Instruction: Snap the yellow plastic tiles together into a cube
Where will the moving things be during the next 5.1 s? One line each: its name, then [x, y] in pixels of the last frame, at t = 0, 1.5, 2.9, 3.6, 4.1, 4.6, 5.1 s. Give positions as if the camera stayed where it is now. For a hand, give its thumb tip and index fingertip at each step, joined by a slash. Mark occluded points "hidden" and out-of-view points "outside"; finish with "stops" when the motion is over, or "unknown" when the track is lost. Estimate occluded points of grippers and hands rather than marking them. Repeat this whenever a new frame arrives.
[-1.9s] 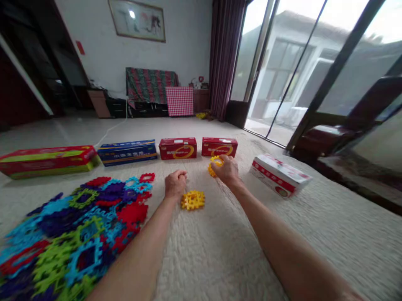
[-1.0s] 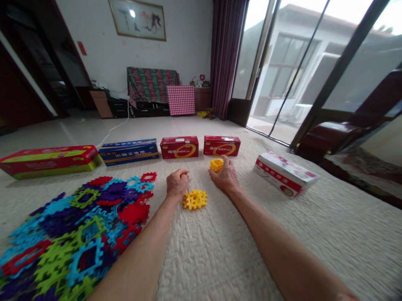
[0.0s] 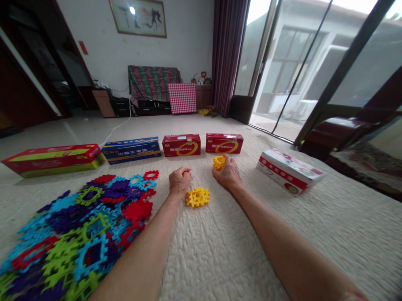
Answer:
yellow plastic frame tile: [198, 195] [199, 192] [217, 188] [223, 169] [222, 160] stops
left hand: [186, 173]/[192, 170] [192, 202]/[197, 185] [194, 197]/[196, 185] [195, 197]/[198, 188] [194, 198]/[198, 189] [192, 203]/[197, 184] [191, 202]/[196, 183]
right hand: [215, 169]/[222, 156] [203, 205]/[199, 190] [215, 193]/[221, 182] [220, 176]/[224, 165] [220, 161]/[225, 151] [209, 204]/[203, 191] [210, 201]/[204, 187]

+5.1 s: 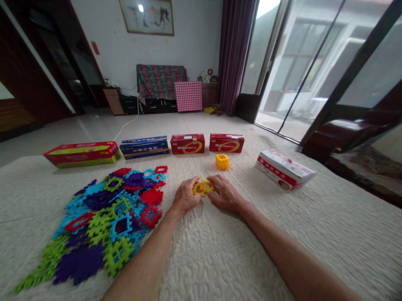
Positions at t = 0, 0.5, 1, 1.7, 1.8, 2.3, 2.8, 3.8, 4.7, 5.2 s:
yellow plastic frame tile: [203, 186] [215, 183] [219, 179] [221, 180] [221, 180] [221, 180] [223, 158] stops
left hand: [195, 193]/[200, 178] [193, 190]/[197, 177] [193, 190]/[197, 178] [194, 190]/[197, 178] [194, 190]/[197, 178] [194, 190]/[198, 179] [193, 191]/[199, 179] [186, 187]/[191, 175] stops
right hand: [211, 193]/[207, 181] [213, 184]/[219, 172] [222, 186]/[218, 172] [218, 182]/[219, 171] [216, 183]/[219, 172] [221, 183]/[219, 174] [225, 159]/[220, 150] [200, 192]/[195, 187] [204, 193]/[191, 185] [204, 192]/[196, 185]

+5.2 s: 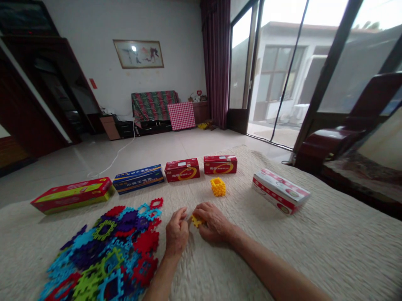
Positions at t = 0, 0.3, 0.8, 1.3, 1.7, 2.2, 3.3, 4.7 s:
yellow plastic window tile: [198, 220] [204, 205] [218, 182] stops
pile of multicolored plastic tiles: [102, 253] [102, 253] [102, 253] [102, 253] [102, 253] [102, 253] [104, 271] [119, 268]
left hand: [184, 222]/[187, 209] [184, 222]/[187, 209] [184, 223]/[188, 210] [185, 223]/[189, 210] [182, 218]/[187, 207] [144, 241]/[154, 223] [80, 256]/[82, 245] [100, 227]/[107, 219]
right hand: [201, 227]/[193, 220] [207, 215]/[197, 201] [220, 186]/[214, 177] [218, 196]/[213, 188] [206, 215]/[200, 208] [181, 240]/[180, 226] [147, 270]/[150, 247] [162, 253]/[159, 241]

